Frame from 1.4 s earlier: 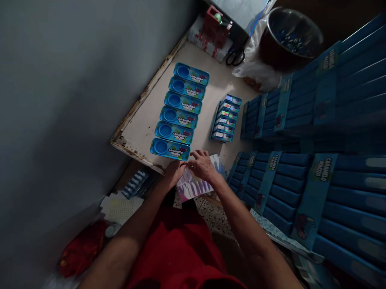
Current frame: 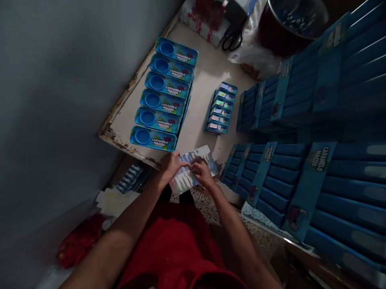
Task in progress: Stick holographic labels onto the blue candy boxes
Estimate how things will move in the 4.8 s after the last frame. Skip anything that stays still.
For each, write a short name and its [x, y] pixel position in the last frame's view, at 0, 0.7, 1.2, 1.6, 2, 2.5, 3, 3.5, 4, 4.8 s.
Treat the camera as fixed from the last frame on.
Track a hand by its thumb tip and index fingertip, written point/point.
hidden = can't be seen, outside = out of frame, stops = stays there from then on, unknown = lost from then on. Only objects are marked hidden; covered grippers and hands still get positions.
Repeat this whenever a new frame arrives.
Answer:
holographic label sheet: [192, 169] [189, 173] [188, 178] [185, 196] [179, 204] [173, 191] [181, 175] stops
holographic label strip: hidden hidden hidden hidden hidden hidden [197, 185] [167, 208] [149, 6] [154, 32]
left hand: [189, 162]/[180, 160] [184, 157]/[181, 163] [163, 174]/[152, 167] [172, 188]/[166, 175] [168, 191]/[168, 185] [167, 180]/[165, 175] [164, 170]/[159, 166] [156, 193]/[160, 189] outside/[134, 27] [146, 17]/[144, 39]
right hand: [195, 172]/[190, 170] [196, 171]/[193, 168] [197, 168]/[192, 165] [193, 182]/[188, 176] [186, 185]/[181, 180] [179, 179]/[174, 171] [199, 188]/[200, 191] [175, 222]/[188, 217] [168, 32]/[176, 30] [178, 46]/[182, 40]

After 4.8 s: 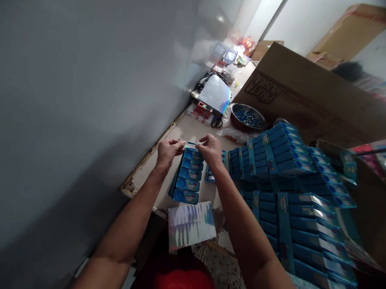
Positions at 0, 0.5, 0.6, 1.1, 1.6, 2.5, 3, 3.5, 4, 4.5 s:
holographic label sheet: [192, 224] [192, 224] [192, 224] [192, 223] [195, 229] [206, 246] [203, 258] [201, 257] [200, 256] [196, 263]
left hand: [189, 141]/[183, 144] [189, 144]/[183, 147] [189, 143]/[183, 148] [166, 223]/[157, 221] [185, 225]/[183, 214] [205, 251]/[200, 249] [204, 255]/[200, 255] [203, 254]/[198, 253] [201, 256]/[196, 256] [198, 261]/[191, 259]
right hand: [198, 145]/[200, 142] [199, 147]/[207, 143] [197, 146]/[206, 145] [207, 211]/[207, 207] [196, 213]/[193, 213] [208, 247]/[205, 245] [208, 253]/[204, 255] [206, 248]/[201, 249] [204, 250]/[201, 251] [203, 253]/[201, 257]

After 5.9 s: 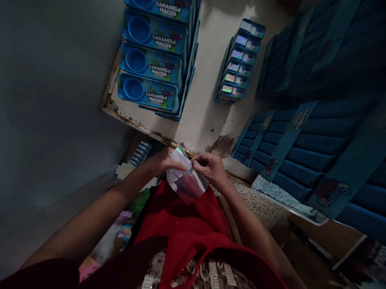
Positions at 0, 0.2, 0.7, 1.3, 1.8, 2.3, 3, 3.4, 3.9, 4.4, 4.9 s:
holographic label sheet: [186, 174] [186, 175] [182, 175] [201, 147] [204, 144] stops
holographic label strip: hidden hidden hidden [215, 139] [199, 141] [195, 146] [192, 161] [195, 172] [187, 227] [185, 242] [200, 216]
left hand: [188, 170]/[183, 167] [187, 169]/[184, 164] [183, 170]/[183, 165] [187, 148]/[186, 137] [193, 157]/[202, 153] [188, 159]/[199, 157] [178, 144]/[195, 158] [193, 165]/[198, 166] [204, 235]/[197, 219] [206, 251]/[194, 225] [197, 243]/[198, 222]
right hand: [195, 163]/[192, 165] [195, 162]/[193, 162] [194, 144]/[194, 147] [219, 136]/[218, 142] [203, 147]/[206, 154] [199, 151]/[201, 157] [203, 166]/[199, 161] [204, 182]/[198, 178] [206, 217]/[184, 231] [213, 220]/[191, 229] [217, 222]/[198, 223]

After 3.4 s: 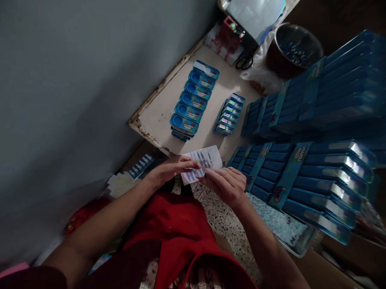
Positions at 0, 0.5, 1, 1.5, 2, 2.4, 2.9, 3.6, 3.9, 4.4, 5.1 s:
holographic label strip: [201, 171] [199, 193] [196, 203] [206, 188] [211, 167] [203, 177] [203, 181] [197, 169] [191, 171] [183, 173] [187, 170]
left hand: [201, 165]/[202, 170] [208, 196]/[202, 195] [210, 202]/[200, 200] [206, 195]/[202, 199] [196, 160]/[190, 161] [200, 188]/[204, 186] [200, 181]/[204, 179] [191, 166]/[188, 164] [186, 164]/[185, 163] [184, 163]/[183, 163] [184, 170]/[185, 166]
right hand: [206, 179]/[204, 172] [209, 191]/[202, 185] [213, 192]/[203, 191] [215, 193]/[206, 189] [214, 168]/[213, 170] [208, 179]/[211, 185] [202, 181]/[206, 187] [205, 170]/[206, 167] [197, 173]/[199, 171] [185, 177]/[186, 174] [192, 171]/[193, 177]

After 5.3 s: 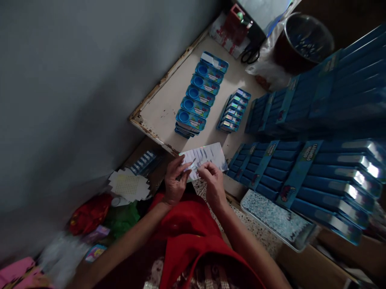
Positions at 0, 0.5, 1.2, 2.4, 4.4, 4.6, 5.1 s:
holographic label strip: [194, 166] [190, 164] [194, 171] [199, 65] [206, 71] stops
left hand: [191, 170]/[192, 165] [183, 169]/[179, 165] [188, 162]/[187, 165] [191, 51]/[187, 61] unknown
right hand: [199, 169]/[201, 174] [197, 170]/[199, 174] [201, 170]/[205, 173] [211, 69]/[214, 79] [233, 101]/[242, 97] [225, 147]/[223, 144] [203, 150]/[199, 145]

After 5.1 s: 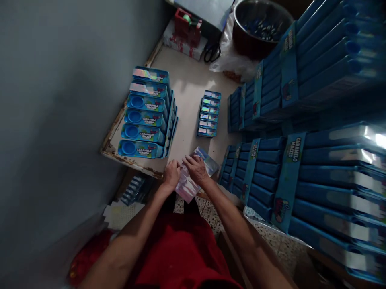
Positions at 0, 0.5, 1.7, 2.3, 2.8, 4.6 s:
holographic label sheet: [195, 174] [189, 181] [190, 179] [183, 181] stops
holographic label strip: hidden hidden hidden [181, 193] [147, 133] [151, 104]
left hand: [180, 168]/[181, 167] [180, 170]/[177, 169] [180, 169]/[180, 169] [172, 183]/[179, 184] [123, 125]/[129, 131] [139, 96]/[136, 109]
right hand: [187, 165]/[182, 160] [188, 177]/[182, 168] [191, 177]/[191, 177] [183, 194]/[190, 194] [145, 128]/[157, 135] unknown

